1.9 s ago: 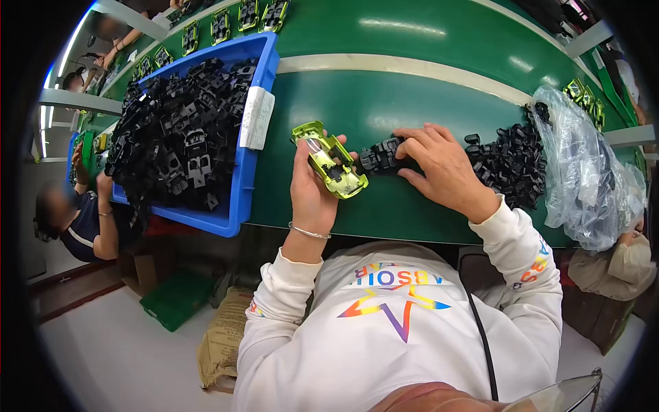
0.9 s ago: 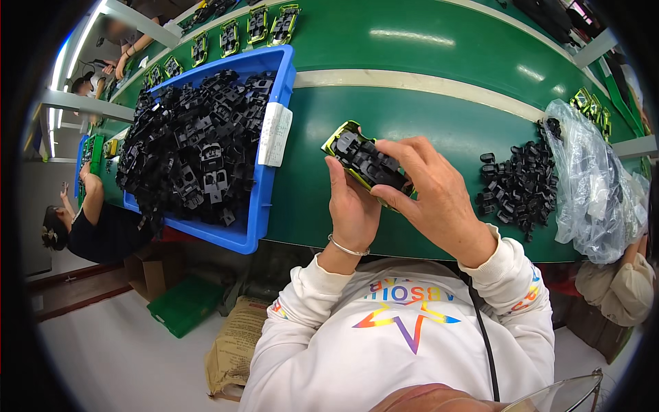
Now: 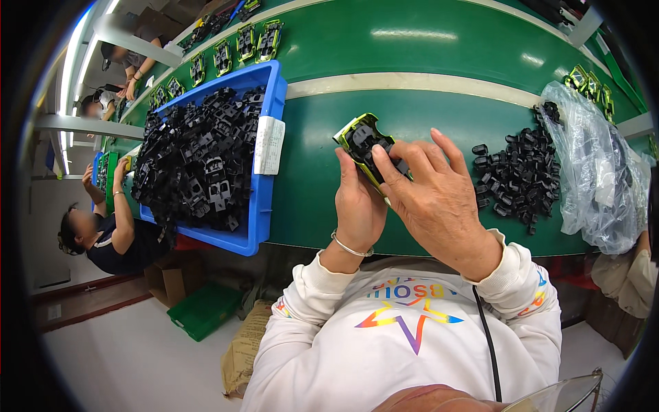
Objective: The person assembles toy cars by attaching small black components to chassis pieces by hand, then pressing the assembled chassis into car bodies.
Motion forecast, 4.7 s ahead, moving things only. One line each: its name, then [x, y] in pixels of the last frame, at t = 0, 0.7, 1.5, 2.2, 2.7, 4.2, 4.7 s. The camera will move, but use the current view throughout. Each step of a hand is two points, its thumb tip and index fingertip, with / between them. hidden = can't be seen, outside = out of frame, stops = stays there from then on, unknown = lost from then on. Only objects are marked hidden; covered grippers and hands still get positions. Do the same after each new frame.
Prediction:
lime green toy car body: [371, 154] [388, 175] [389, 86] [329, 27] [293, 31] stops
black toy car chassis: [372, 152] [387, 170] [389, 83] [330, 26] [293, 31] stops
black toy car chassis: hidden hidden hidden hidden hidden [378, 150] [391, 169]
small black plastic component: hidden hidden hidden hidden hidden [395, 149] [400, 165]
left hand: [333, 152]/[371, 127] [377, 164]/[386, 137] [386, 67]/[388, 64] [318, 11]/[307, 13] [214, 148]/[207, 135] [384, 198]/[379, 192] [382, 165]/[393, 144]
right hand: [394, 186]/[385, 152] [412, 161]/[407, 128] [444, 87]/[444, 70] [529, 149]/[520, 134] [522, 136]/[519, 129] [399, 129]/[394, 133] [405, 151]/[401, 148]

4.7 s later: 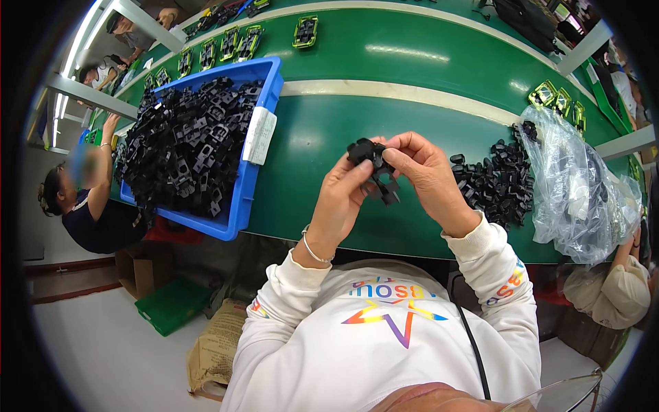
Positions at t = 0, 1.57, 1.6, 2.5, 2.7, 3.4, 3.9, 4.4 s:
black toy car chassis: [373, 168] [370, 156] [371, 157] [368, 139] [364, 129] [377, 127] stops
black toy car chassis: hidden hidden hidden hidden hidden hidden [197, 123] [332, 139]
small black plastic component: [382, 163] [377, 171] [376, 171] [367, 151] hidden hidden hidden hidden
small black plastic component: hidden hidden hidden hidden hidden hidden [460, 138] [393, 145]
left hand: [366, 162]/[377, 145] [372, 172]/[364, 134] [371, 173]/[363, 135] [365, 149]/[369, 127] [352, 136]/[351, 117] [159, 126]/[149, 114] [210, 140]/[197, 135] [333, 162]/[317, 130]
right hand: [388, 150]/[384, 148] [386, 172]/[381, 141] [386, 172]/[380, 141] [444, 165]/[445, 136] [458, 171]/[463, 147] [474, 158]/[474, 147] [467, 146]/[462, 130] [402, 152]/[383, 136]

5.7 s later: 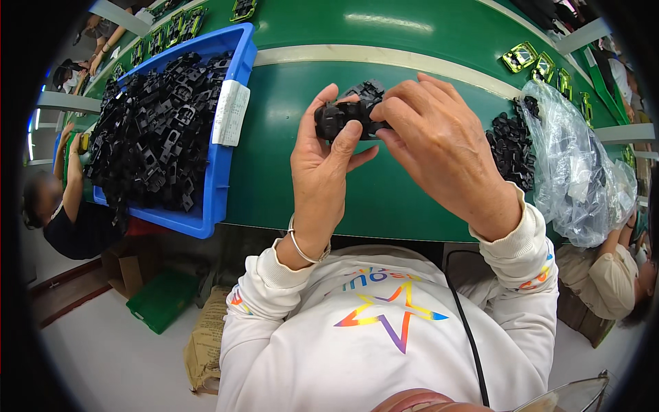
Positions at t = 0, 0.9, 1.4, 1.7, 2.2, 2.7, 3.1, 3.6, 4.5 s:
black toy car chassis: [350, 116] [366, 129] [384, 125] [386, 126] [377, 133] [370, 138] [369, 139] [366, 140] [379, 130]
small black plastic component: [375, 119] [390, 133] [401, 130] [406, 134] [394, 144] [384, 154] [384, 150] [379, 155] [374, 146]
left hand: [355, 120]/[331, 88] [364, 129]/[354, 94] [380, 127]/[365, 91] [374, 135]/[357, 83] [389, 158]/[349, 88] [377, 152]/[347, 93] [382, 161]/[343, 100] [379, 158]/[338, 92] [370, 156]/[364, 146]
right hand: [393, 130]/[390, 117] [376, 158]/[380, 133] [390, 152]/[412, 115] [383, 155]/[395, 113] [400, 139]/[394, 145] [392, 144]/[384, 158] [389, 144]/[386, 158] [386, 152]/[378, 163] [388, 149]/[378, 158]

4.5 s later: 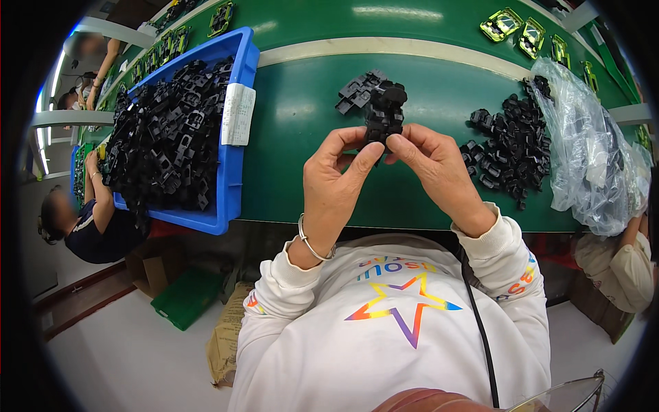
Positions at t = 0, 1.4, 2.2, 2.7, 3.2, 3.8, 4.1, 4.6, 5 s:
black toy car chassis: [383, 118] [373, 130] [378, 131] [325, 98] [317, 84] stops
black toy car chassis: hidden hidden hidden hidden hidden hidden [150, 124] [297, 109] [359, 114]
small black plastic component: hidden hidden hidden hidden hidden [459, 99] [447, 104] [349, 142] [371, 134]
left hand: [375, 145]/[369, 136] [371, 152]/[369, 154] [376, 151]/[366, 158] [320, 107]/[320, 124] [314, 103]/[283, 89] [174, 119]/[178, 106] [168, 127]/[157, 108] [299, 137]/[276, 119] [350, 143]/[348, 124]
right hand: [392, 137]/[384, 147] [394, 146]/[406, 129] [393, 145]/[398, 126] [411, 128]/[416, 117] [487, 125]/[487, 115] [467, 103]/[465, 97] [454, 106]/[450, 102] [371, 118]/[359, 111] [387, 124]/[380, 122]

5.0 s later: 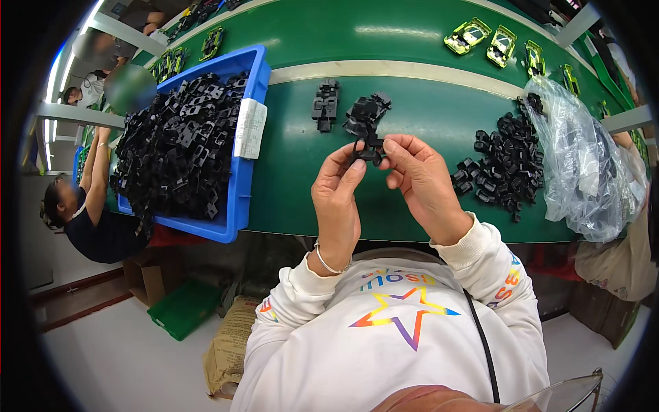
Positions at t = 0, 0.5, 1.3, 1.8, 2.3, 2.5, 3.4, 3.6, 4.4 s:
black toy car chassis: [364, 134] [358, 132] [366, 139] [367, 141] [365, 145] [367, 144] [355, 132] [351, 135] [351, 135]
left hand: [355, 161]/[354, 143] [367, 166]/[352, 145] [355, 158]/[349, 145] [360, 159]/[349, 150] [359, 159]/[350, 152] [357, 156]/[349, 150] [350, 146]/[340, 133] [328, 143]/[314, 124] [173, 118]/[176, 112]
right hand: [390, 143]/[383, 142] [381, 138]/[378, 137] [379, 156]/[385, 144] [380, 159]/[385, 149] [374, 158]/[381, 155] [371, 164]/[381, 160] [480, 148]/[481, 127] [491, 143]/[486, 121] [468, 132]/[460, 112]

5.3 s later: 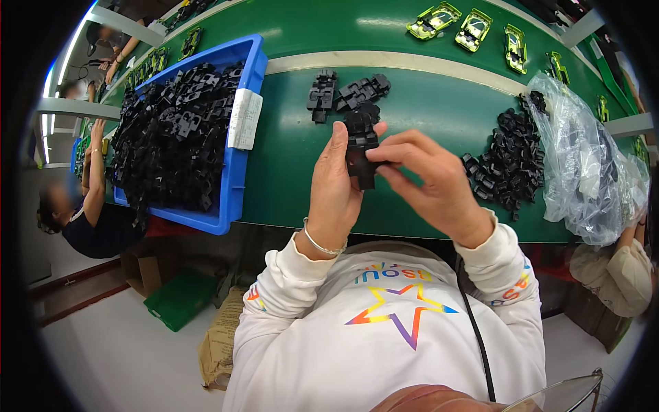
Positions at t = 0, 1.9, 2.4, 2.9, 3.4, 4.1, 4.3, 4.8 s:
black toy car chassis: [361, 144] [374, 144] [369, 145] [377, 138] [365, 140] [367, 138] [366, 139] [375, 135]
small black plastic component: [362, 157] [377, 158] [371, 164] [378, 155] [365, 156] [363, 153] [364, 153] [373, 147]
left hand: [333, 125]/[369, 124] [372, 170]/[355, 125] [364, 167]/[349, 129] [371, 166]/[358, 120] [362, 164]/[349, 127] [353, 157]/[354, 126] [353, 155]/[356, 127] [368, 148]/[363, 121]
right hand: [389, 170]/[380, 156] [394, 167]/[397, 161] [391, 173]/[392, 166] [384, 163]/[398, 135] [377, 165]/[383, 142] [376, 161]/[373, 140] [375, 161]/[374, 140] [403, 156]/[406, 128]

